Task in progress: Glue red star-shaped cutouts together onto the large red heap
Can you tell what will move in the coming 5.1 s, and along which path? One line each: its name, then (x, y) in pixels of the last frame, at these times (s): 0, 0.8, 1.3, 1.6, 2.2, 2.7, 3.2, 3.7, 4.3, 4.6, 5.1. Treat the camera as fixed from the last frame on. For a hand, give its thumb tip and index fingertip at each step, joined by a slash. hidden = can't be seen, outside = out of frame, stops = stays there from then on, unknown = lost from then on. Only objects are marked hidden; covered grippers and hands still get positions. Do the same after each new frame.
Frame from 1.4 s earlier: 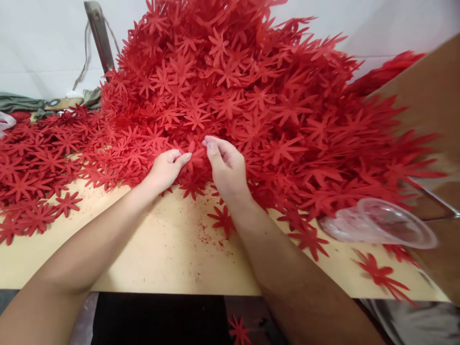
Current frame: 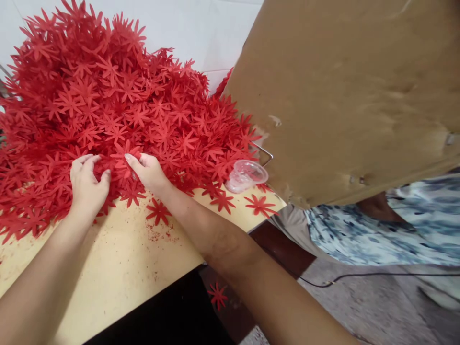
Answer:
stack of red star-shaped cutouts: (125, 160) (116, 168) (110, 166) (114, 167) (123, 172) (143, 160) (129, 166) (133, 162) (130, 164) (121, 166) (117, 167)
left hand: (109, 169)/(106, 161) (114, 165)/(109, 169) (105, 165)/(101, 174) (109, 166)/(104, 176) (126, 178)/(114, 178) (110, 173)/(108, 168) (123, 170)/(123, 171) (123, 170)/(115, 175) (106, 173)/(104, 159) (127, 170)/(125, 175) (111, 168)/(108, 171)
right hand: (122, 153)/(127, 166) (111, 173)/(118, 180) (119, 168)/(127, 170) (122, 164)/(130, 164) (119, 167)/(127, 169) (141, 150)/(148, 154) (124, 160)/(133, 162) (131, 152)/(140, 157) (128, 155)/(136, 162) (117, 162)/(137, 177) (121, 161)/(136, 174)

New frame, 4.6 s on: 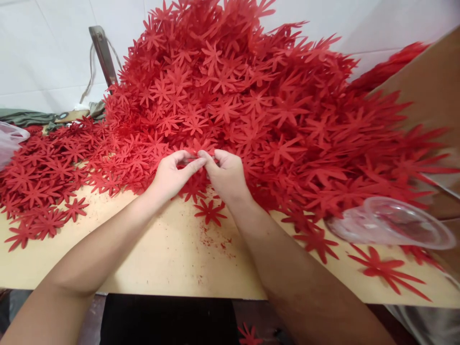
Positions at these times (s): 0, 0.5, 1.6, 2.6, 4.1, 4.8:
left hand: (202, 158)/(196, 163) (182, 152)/(179, 154) (189, 154)/(183, 163) (196, 158)/(184, 164) (189, 154)/(186, 159) (176, 155)/(183, 152)
right hand: (197, 148)/(209, 169) (200, 147)/(207, 165) (190, 159)/(190, 159) (193, 157)/(200, 158) (206, 144)/(205, 151) (204, 160)/(205, 151)

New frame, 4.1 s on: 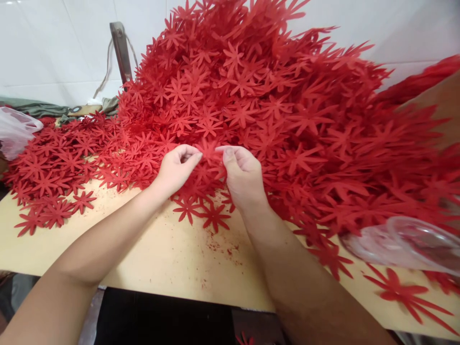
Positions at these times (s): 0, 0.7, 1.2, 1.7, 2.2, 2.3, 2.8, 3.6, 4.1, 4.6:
stack of red star-shaped cutouts: (57, 212) (57, 212) (58, 215) (60, 218) (62, 195) (57, 187) (166, 195) (178, 176) (192, 177) (183, 176)
left hand: (202, 155)/(198, 159) (188, 155)/(195, 152) (85, 204)/(87, 197) (74, 221)/(66, 202) (59, 191)/(69, 182) (56, 182)/(63, 173) (184, 173)/(187, 167) (159, 164)/(162, 160) (162, 167)/(167, 169) (166, 172)/(172, 172)
right hand: (222, 146)/(218, 152) (217, 162)/(217, 153) unknown

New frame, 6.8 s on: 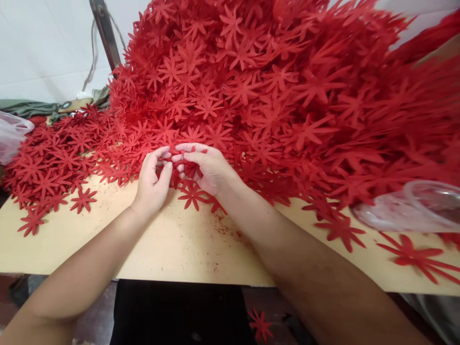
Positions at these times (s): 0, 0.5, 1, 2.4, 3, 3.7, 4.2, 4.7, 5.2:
stack of red star-shaped cutouts: (187, 164) (191, 161) (196, 158) (163, 152) (170, 154) (175, 149) (187, 154) (179, 154) (160, 144)
right hand: (183, 158)/(178, 149) (196, 119)/(200, 156) (198, 121)/(188, 146) (148, 188)/(152, 191) (167, 159)/(173, 166) (173, 147)/(179, 164) (178, 148)/(188, 156) (175, 147)/(174, 164) (170, 161)/(176, 164)

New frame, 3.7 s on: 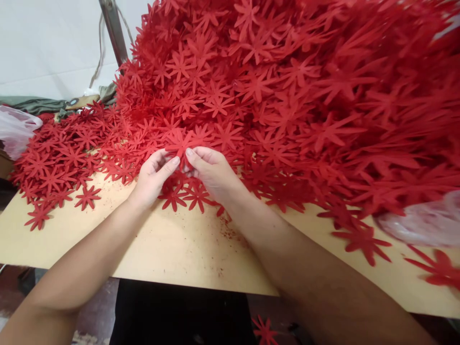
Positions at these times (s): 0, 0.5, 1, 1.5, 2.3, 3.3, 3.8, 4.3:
stack of red star-shaped cutouts: (180, 148) (193, 154) (185, 153) (165, 142) (181, 155) (165, 145) (165, 148) (177, 152)
left hand: (183, 159)/(181, 156) (187, 167)/(180, 159) (191, 163)/(188, 160) (161, 147)/(158, 150) (183, 158)/(172, 157) (166, 151)/(154, 149) (166, 151)/(154, 151) (182, 158)/(169, 158)
right hand: (179, 145)/(185, 163) (184, 147)/(194, 155) (181, 145)/(179, 163) (175, 160)/(181, 164) (178, 151)/(198, 167) (204, 147)/(207, 146) (202, 147)/(208, 147) (182, 159)/(188, 155)

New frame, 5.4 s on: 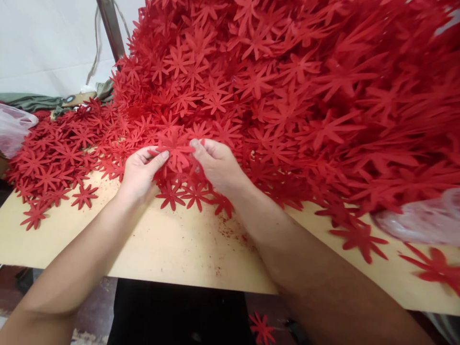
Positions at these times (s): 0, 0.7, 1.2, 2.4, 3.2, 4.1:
stack of red star-shaped cutouts: (175, 149) (188, 151) (197, 146) (163, 147) (176, 151) (171, 145)
left hand: (175, 154)/(165, 153) (185, 159)/(176, 161) (173, 154)/(169, 151) (157, 147)/(151, 151) (186, 159)/(173, 160) (172, 149)/(163, 156)
right hand: (186, 139)/(197, 158) (191, 144)/(197, 153) (202, 127)/(216, 154) (196, 137)/(202, 147) (175, 153)/(184, 167) (194, 130)/(218, 157)

